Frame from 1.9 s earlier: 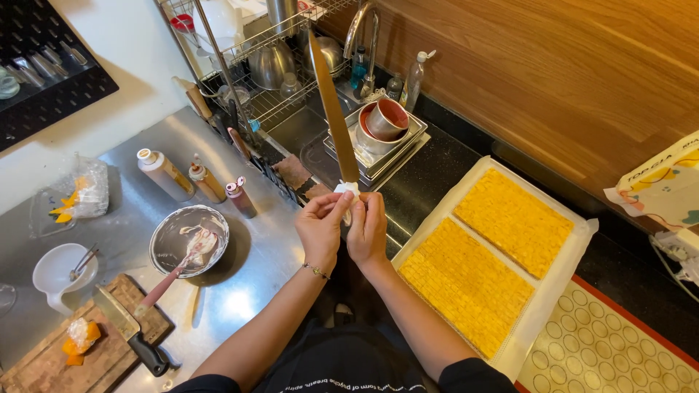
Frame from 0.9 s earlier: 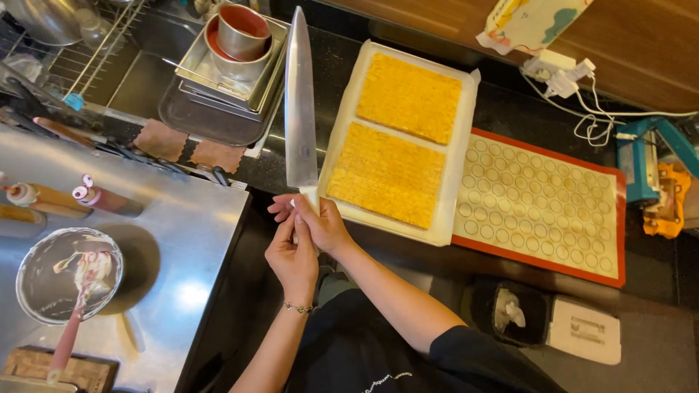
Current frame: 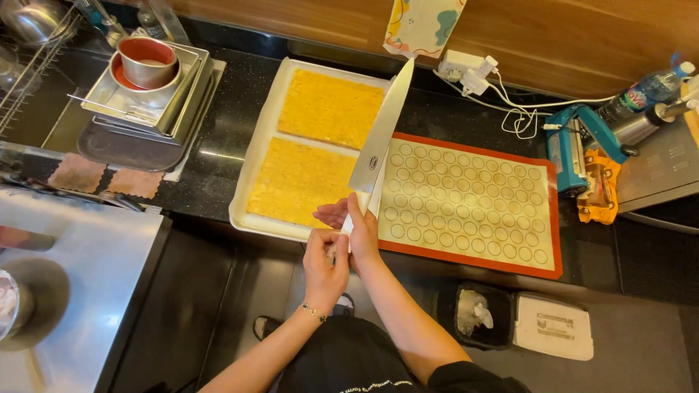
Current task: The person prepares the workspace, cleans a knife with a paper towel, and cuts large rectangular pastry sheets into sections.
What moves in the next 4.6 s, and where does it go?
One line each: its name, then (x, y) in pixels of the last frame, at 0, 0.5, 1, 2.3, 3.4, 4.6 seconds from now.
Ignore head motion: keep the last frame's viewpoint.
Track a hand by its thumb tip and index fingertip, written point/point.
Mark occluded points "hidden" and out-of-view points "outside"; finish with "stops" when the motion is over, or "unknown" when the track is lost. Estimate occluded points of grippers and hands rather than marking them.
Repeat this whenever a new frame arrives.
large white-handled knife: (377, 153) (435, 174) (373, 179) (282, 149) (555, 239) (563, 210)
crumpled white paper towel: (344, 229) (378, 230) hidden hidden hidden (539, 319)
left hand: (342, 236)/(342, 237) (376, 229)/(378, 241) (336, 209)/(340, 231) (232, 159)/(236, 180) (498, 199)/(496, 202) (581, 239)/(563, 242)
right hand: (355, 195)/(336, 208) (401, 202)/(380, 216) (352, 218)/(354, 224) (273, 182)/(284, 196) (566, 267)/(571, 272) (542, 321)/(543, 323)

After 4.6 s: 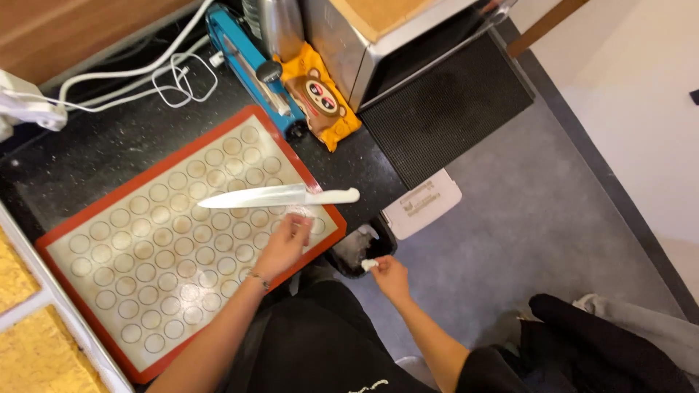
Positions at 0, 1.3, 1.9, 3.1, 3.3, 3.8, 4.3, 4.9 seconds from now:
left hand: (310, 222)/(309, 224) outside outside outside outside outside outside outside
right hand: (371, 267)/(375, 264) outside outside outside outside outside outside outside

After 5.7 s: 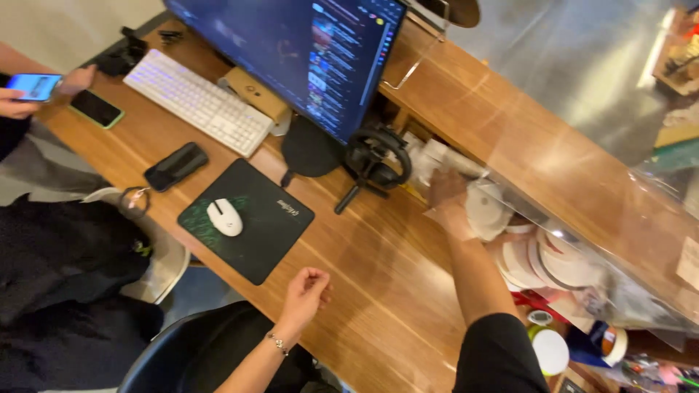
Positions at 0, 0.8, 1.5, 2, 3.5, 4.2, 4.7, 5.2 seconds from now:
clear disposable plastic glove: hidden hidden hidden hidden (466, 211) (253, 362) outside outside
left hand: (325, 274)/(328, 281) (318, 276)/(321, 285) (318, 277)/(320, 286) (319, 275)/(321, 284) (311, 289)/(312, 304) (228, 364)/(231, 377) outside outside
right hand: (422, 188)/(436, 178) (438, 190)/(438, 176) (440, 189)/(438, 179) (431, 191)/(451, 155) (485, 241)/(478, 237) (256, 329)/(262, 332) outside outside

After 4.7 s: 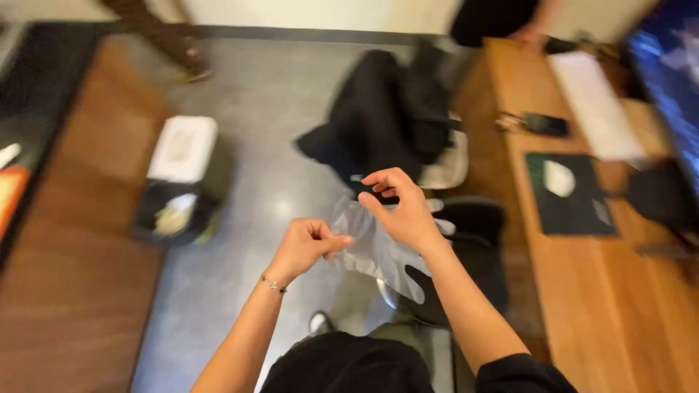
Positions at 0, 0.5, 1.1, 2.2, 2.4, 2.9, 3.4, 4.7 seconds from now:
clear disposable plastic glove: (382, 249) (184, 261) outside outside outside outside outside hidden
left hand: (349, 243)/(334, 250) (145, 253)/(130, 241) outside outside outside outside outside outside
right hand: (361, 196)/(365, 183) (152, 232)/(158, 232) outside outside outside outside outside outside

